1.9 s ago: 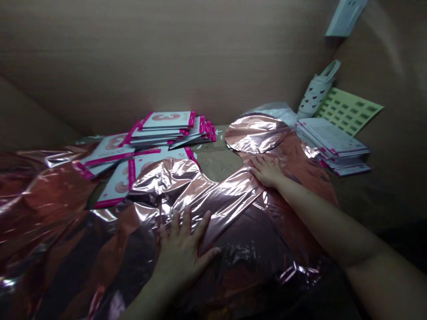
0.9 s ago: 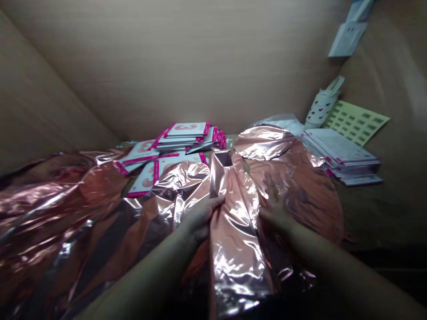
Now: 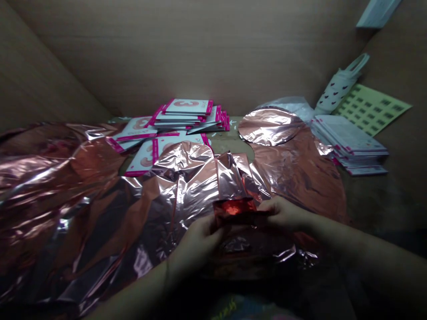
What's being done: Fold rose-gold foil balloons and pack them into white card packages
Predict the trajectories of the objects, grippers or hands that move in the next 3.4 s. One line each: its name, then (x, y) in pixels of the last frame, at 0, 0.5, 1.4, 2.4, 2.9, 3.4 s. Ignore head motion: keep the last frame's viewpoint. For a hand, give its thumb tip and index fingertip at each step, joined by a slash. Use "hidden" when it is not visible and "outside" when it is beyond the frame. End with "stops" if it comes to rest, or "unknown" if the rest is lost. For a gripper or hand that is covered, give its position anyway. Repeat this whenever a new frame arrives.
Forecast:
rose-gold foil balloon: (237, 206) (242, 208) (254, 226) (254, 203) (253, 204) (259, 197)
left hand: (232, 228)/(239, 225) (228, 202)/(223, 220) (233, 260)/(254, 241) (233, 232)/(242, 214) (231, 225)/(238, 216) (260, 227)/(247, 189)
right hand: (255, 224)/(254, 228) (250, 207)/(255, 212) (287, 291)/(252, 234) (259, 193)/(263, 202) (256, 193)/(263, 201) (268, 177)/(270, 176)

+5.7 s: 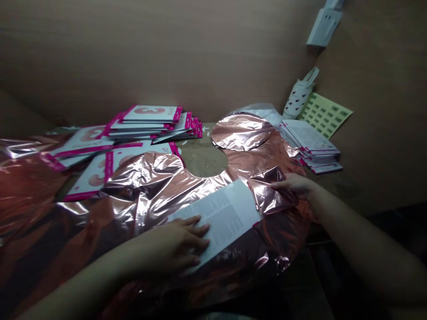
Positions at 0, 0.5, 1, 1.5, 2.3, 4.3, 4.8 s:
rose-gold foil balloon: (272, 191) (272, 205) (271, 204) (260, 205) (258, 208) (232, 219) hidden
white card package with pink trim: (215, 222) (211, 236) (209, 241) (205, 239) (206, 239) (238, 273) (237, 248)
left hand: (205, 255)/(214, 249) (243, 220)/(238, 213) (233, 221)/(237, 216) (232, 215)/(240, 212) (231, 195)/(230, 183) (209, 204)/(215, 215) (222, 229)/(221, 213)
right hand: (271, 188)/(269, 184) (273, 202)/(271, 199) (264, 202)/(263, 195) (250, 203)/(248, 195) (234, 195)/(234, 195) (235, 220)/(229, 224) (228, 206)/(223, 207)

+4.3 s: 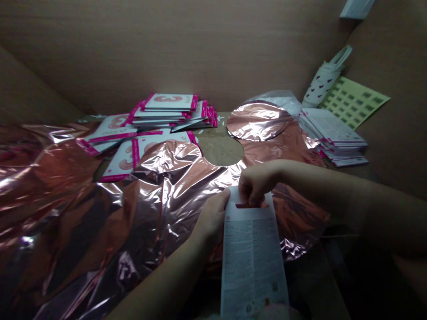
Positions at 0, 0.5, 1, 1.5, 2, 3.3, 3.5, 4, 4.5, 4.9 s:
white card package with pink trim: (253, 253) (250, 232) (253, 239) (255, 243) (261, 236) (218, 209) (221, 207) (221, 197) (218, 192) (234, 214)
left hand: (229, 189)/(234, 200) (244, 212)/(241, 198) (249, 215)/(248, 203) (251, 216)/(252, 211) (257, 212)/(259, 201) (201, 251)/(218, 234) (211, 265)/(224, 246) (215, 234)/(216, 229) (214, 254)/(224, 230) (201, 276)/(209, 278)
right hand: (254, 205)/(248, 209) (250, 192)/(244, 192) (245, 197)/(246, 200) (251, 200)/(249, 203) (272, 202)/(263, 203) (247, 226)/(233, 215) (252, 238)/(237, 232) (245, 216)/(252, 223) (238, 249)/(227, 226) (242, 266)/(224, 231)

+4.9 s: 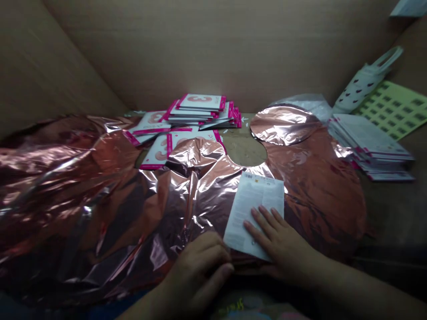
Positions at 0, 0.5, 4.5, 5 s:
white card package with pink trim: (256, 213) (245, 197) (205, 100) (205, 100)
rose-gold foil balloon: (192, 204) (192, 204) (200, 212) (191, 213)
left hand: (228, 266)/(233, 270) (232, 223)/(238, 228) (227, 224)/(220, 189) (227, 249)/(223, 209)
right hand: (262, 266)/(246, 228) (247, 235)/(241, 229) unknown

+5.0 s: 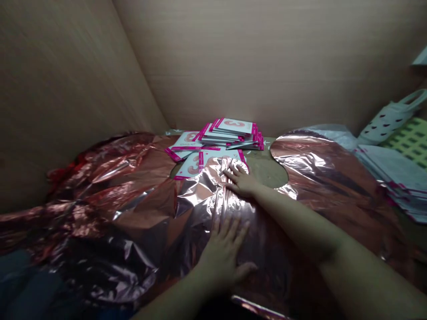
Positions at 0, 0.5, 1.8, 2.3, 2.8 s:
rose-gold foil balloon: (217, 227) (224, 235) (307, 231) (351, 242) (340, 235)
left hand: (253, 271)/(248, 227) (221, 230)/(221, 222) (349, 200)/(358, 193) (326, 192)/(328, 186) (322, 233)/(312, 198)
right hand: (225, 186)/(224, 172) (266, 196)/(260, 181) (301, 223)/(292, 208) unknown

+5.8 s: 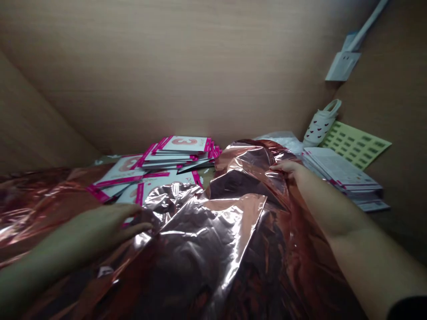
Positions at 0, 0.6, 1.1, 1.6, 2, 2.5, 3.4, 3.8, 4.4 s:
rose-gold foil balloon: (247, 231) (253, 227) (240, 246) (283, 234) (288, 236) (268, 239) (254, 289) (263, 306) (271, 310)
left hand: (157, 233)/(156, 230) (255, 236)/(255, 213) unknown
right hand: (269, 169)/(270, 168) (251, 145)/(254, 146) (240, 295)/(233, 282) unknown

